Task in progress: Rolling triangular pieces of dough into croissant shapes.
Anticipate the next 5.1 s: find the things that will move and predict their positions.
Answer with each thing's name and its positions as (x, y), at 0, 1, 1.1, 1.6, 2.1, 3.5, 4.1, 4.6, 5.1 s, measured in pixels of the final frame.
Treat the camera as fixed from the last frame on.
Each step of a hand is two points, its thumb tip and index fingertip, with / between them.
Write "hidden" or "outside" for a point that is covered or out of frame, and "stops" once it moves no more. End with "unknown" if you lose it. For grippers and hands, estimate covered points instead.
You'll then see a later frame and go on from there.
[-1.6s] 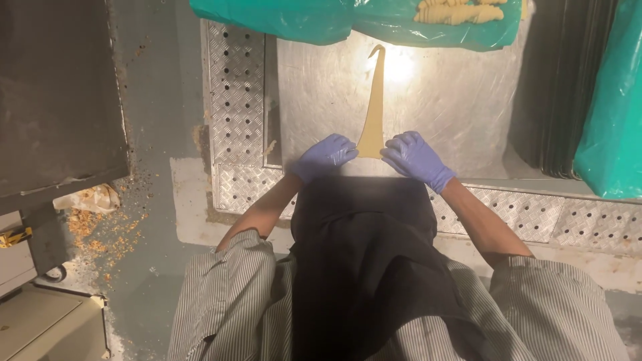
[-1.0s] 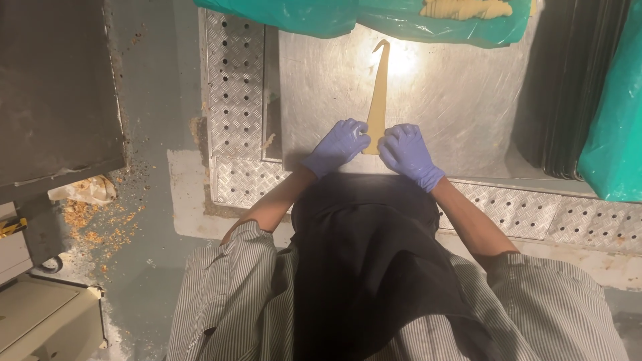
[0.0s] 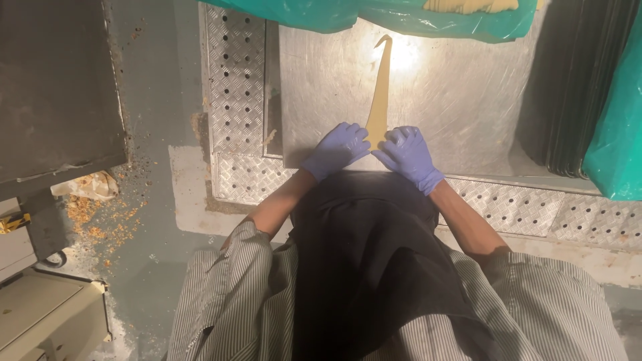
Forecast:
left hand: (366, 152)/(359, 149) (364, 149)/(362, 147) (363, 148)/(362, 147) (364, 152)/(359, 148) (365, 151)/(367, 144) (369, 153)/(367, 142) (370, 148)/(369, 136) (371, 142)/(370, 129) (374, 138)/(384, 114)
right hand: (375, 154)/(383, 148) (377, 151)/(380, 148) (377, 151)/(380, 148) (379, 151)/(378, 143) (378, 152)/(379, 146) (377, 151)/(378, 142) (375, 147)/(377, 136) (376, 142)/(377, 129) (380, 136)/(382, 123)

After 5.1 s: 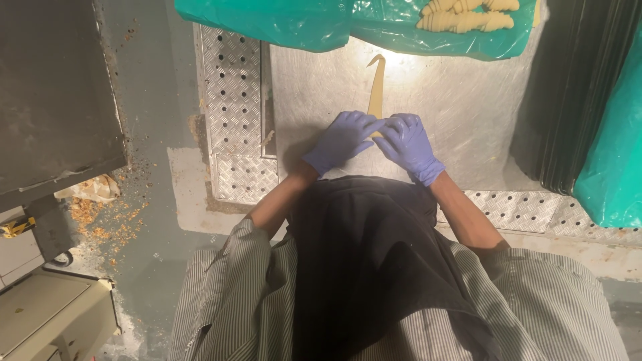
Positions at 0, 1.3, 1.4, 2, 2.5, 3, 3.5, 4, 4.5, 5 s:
dough triangle rolled into a croissant: (376, 116) (398, 127) (396, 129) (400, 130) (405, 132) (403, 130) stops
left hand: (371, 142)/(381, 118) (395, 144)/(405, 129) (391, 141)/(402, 129) (395, 140)/(405, 123) (395, 140)/(409, 122) stops
right hand: (377, 140)/(379, 128) (402, 138)/(408, 135) (404, 138)/(411, 137) (408, 139)/(414, 135) (414, 138)/(420, 133) (413, 139)/(418, 132) (414, 136)/(421, 132) (407, 136)/(415, 132) (413, 133)/(420, 130) (411, 133)/(420, 130)

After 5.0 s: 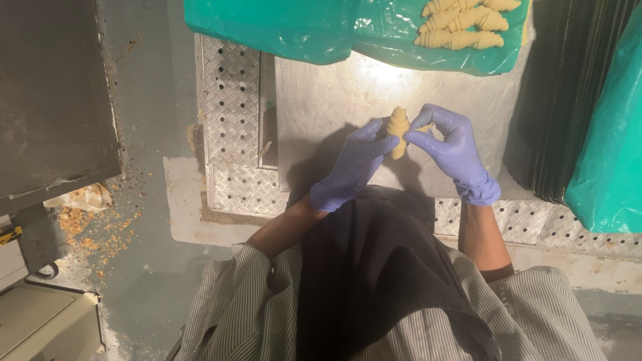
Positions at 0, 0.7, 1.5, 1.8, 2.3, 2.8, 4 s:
dough triangle rolled into a croissant: (398, 130) (399, 128) (396, 127) (400, 120) (414, 90) outside outside
left hand: (393, 139)/(404, 124) (391, 134)/(401, 118) (389, 134)/(402, 122) (391, 127)/(403, 116) (405, 95)/(415, 85) outside (371, 19)/(382, 11)
right hand: (406, 137)/(414, 134) (406, 134)/(414, 134) (409, 129)/(412, 128) (411, 116)/(419, 104) (423, 95)/(432, 75) (408, 137)/(420, 126) outside

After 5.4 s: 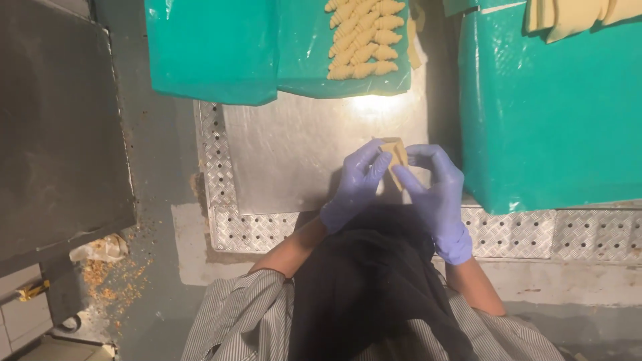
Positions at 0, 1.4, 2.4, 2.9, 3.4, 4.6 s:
flat dough triangle: (392, 157) (341, 153) (345, 158) (333, 139) (333, 139) (332, 153)
flat dough triangle: (400, 154) (575, 96) hidden hidden hidden hidden
left hand: (388, 156)/(391, 155) (337, 167)/(338, 148) (342, 180)/(347, 179) (347, 174)/(353, 175) (319, 161)/(315, 151) (331, 168)/(323, 147)
right hand: (393, 172)/(410, 154) (363, 168)/(338, 175) (371, 148)/(375, 153) (388, 173)/(389, 177) (390, 205)/(389, 207) (331, 141)/(323, 146)

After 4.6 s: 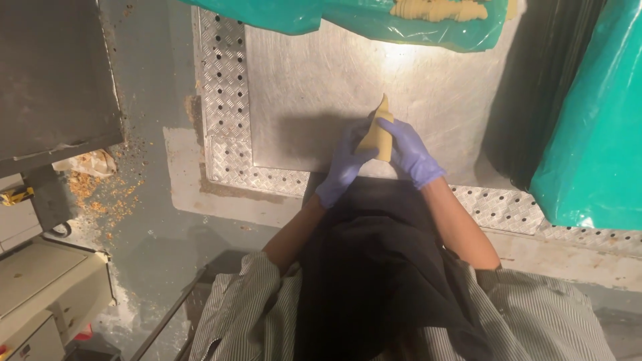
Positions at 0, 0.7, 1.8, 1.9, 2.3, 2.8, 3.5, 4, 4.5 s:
flat dough triangle: (378, 132) (363, 122) (374, 78) (374, 76) (376, 75) (374, 86) (362, 92) stops
left hand: (376, 152)/(370, 125) (385, 181)/(372, 144) (393, 175)/(379, 136) (393, 175)/(378, 135) (393, 174)/(381, 133) (389, 172)/(379, 131) (335, 138)/(340, 130) (342, 127)/(340, 129) (348, 128)/(351, 110)
right hand: (382, 119)/(369, 123) (361, 114)/(352, 115) outside outside outside unknown

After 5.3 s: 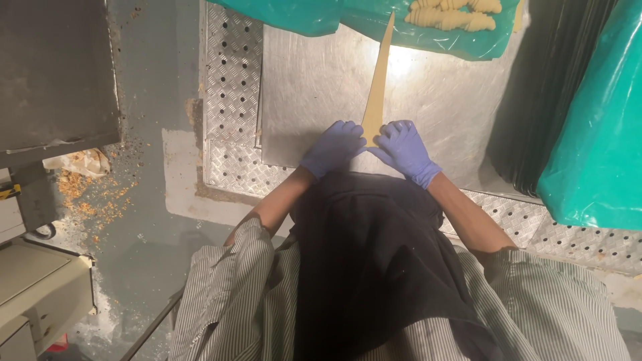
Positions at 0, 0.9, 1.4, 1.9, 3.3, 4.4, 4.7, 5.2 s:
left hand: (365, 151)/(355, 147) (364, 148)/(364, 144) (360, 145)/(364, 139) (360, 143)/(360, 140) (363, 140)/(367, 135) (365, 135)/(365, 125) (366, 133)/(367, 121) (370, 128)/(370, 115)
right hand: (370, 150)/(378, 141) (373, 148)/(375, 143) (373, 146)/(375, 143) (375, 145)/(377, 140) (374, 141)/(375, 134) (373, 134)/(374, 124) (374, 132)/(375, 121) (374, 127)/(376, 115)

